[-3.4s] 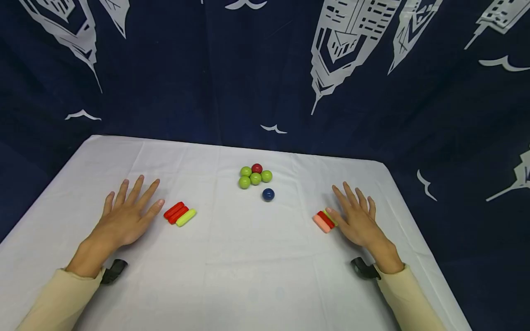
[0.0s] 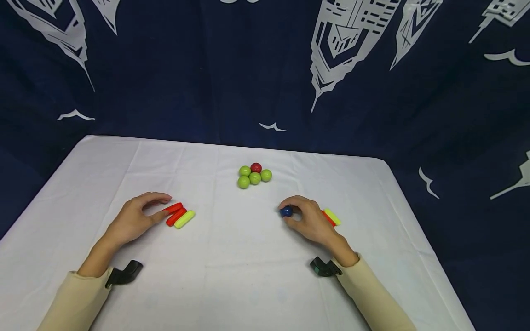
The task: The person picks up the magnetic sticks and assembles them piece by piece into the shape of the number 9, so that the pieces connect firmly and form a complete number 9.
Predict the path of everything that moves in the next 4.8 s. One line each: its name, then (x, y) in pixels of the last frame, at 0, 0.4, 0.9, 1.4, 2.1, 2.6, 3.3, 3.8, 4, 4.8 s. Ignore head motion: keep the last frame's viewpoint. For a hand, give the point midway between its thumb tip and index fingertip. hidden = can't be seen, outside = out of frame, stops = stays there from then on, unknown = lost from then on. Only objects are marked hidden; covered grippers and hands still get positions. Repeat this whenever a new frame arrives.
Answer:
red magnetic stick: (172, 209) (171, 208) (169, 204) (181, 200) (250, 199) (266, 207) (267, 210) stops
left hand: (175, 207) (174, 210) (173, 205) (187, 201) (254, 200) (272, 209) stops

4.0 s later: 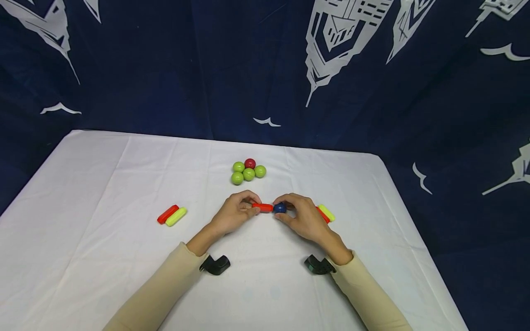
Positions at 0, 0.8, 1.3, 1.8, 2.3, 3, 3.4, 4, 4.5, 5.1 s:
green magnetic ball: (237, 178) (237, 178) (237, 178) (237, 178) (237, 178) (240, 187) (241, 191) (242, 195) (245, 199) (247, 201)
left hand: (266, 207) (267, 208) (257, 199) (244, 179) (243, 177) (247, 184) (249, 190) (251, 194) (256, 198) (256, 201)

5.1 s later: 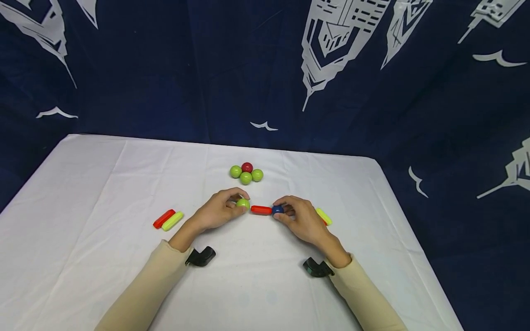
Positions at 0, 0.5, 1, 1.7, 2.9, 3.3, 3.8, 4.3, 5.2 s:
red magnetic stick: (164, 219) (164, 219) (164, 219) (164, 219) (164, 219) (164, 219) (164, 219) (164, 217) (161, 208)
left hand: (253, 205) (254, 208) (253, 208) (251, 211) (195, 204) (177, 208) (178, 210) (177, 212) (173, 209)

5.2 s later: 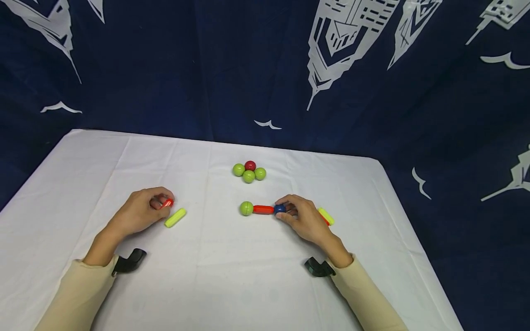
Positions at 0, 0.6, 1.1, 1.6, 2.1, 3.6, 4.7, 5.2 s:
red magnetic stick: (165, 205) (184, 208) (217, 222) (237, 226) (243, 225) stops
left hand: (177, 206) (195, 205) (227, 215) (248, 212) stops
right hand: (281, 210) (281, 210) (281, 210) (281, 210) (281, 211) (280, 210) (277, 205) (274, 180)

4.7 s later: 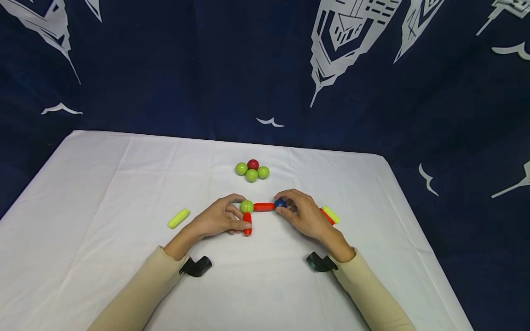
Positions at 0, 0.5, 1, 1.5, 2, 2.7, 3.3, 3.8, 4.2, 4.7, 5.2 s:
green magnetic ball: (263, 172) (263, 172) (263, 172) (263, 172) (267, 175) (280, 176) (274, 202) (260, 228) (252, 240) stops
right hand: (281, 204) (277, 179) (272, 169) (270, 172) (272, 175) (281, 175) (276, 202) (262, 231) (256, 241) stops

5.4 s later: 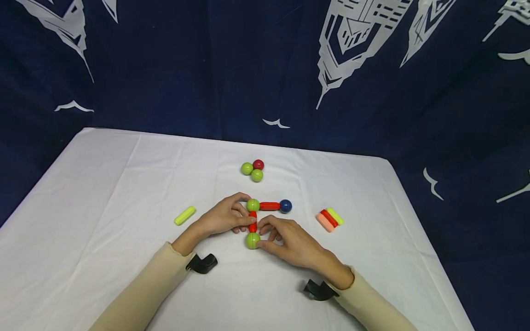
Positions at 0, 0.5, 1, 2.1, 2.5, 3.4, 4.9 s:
yellow magnetic stick: (335, 216) (335, 216) hidden (335, 215) (335, 212) (326, 210) (275, 236)
right hand: (263, 238) (289, 226) (319, 207) (336, 211) (336, 208) (327, 208) (273, 237)

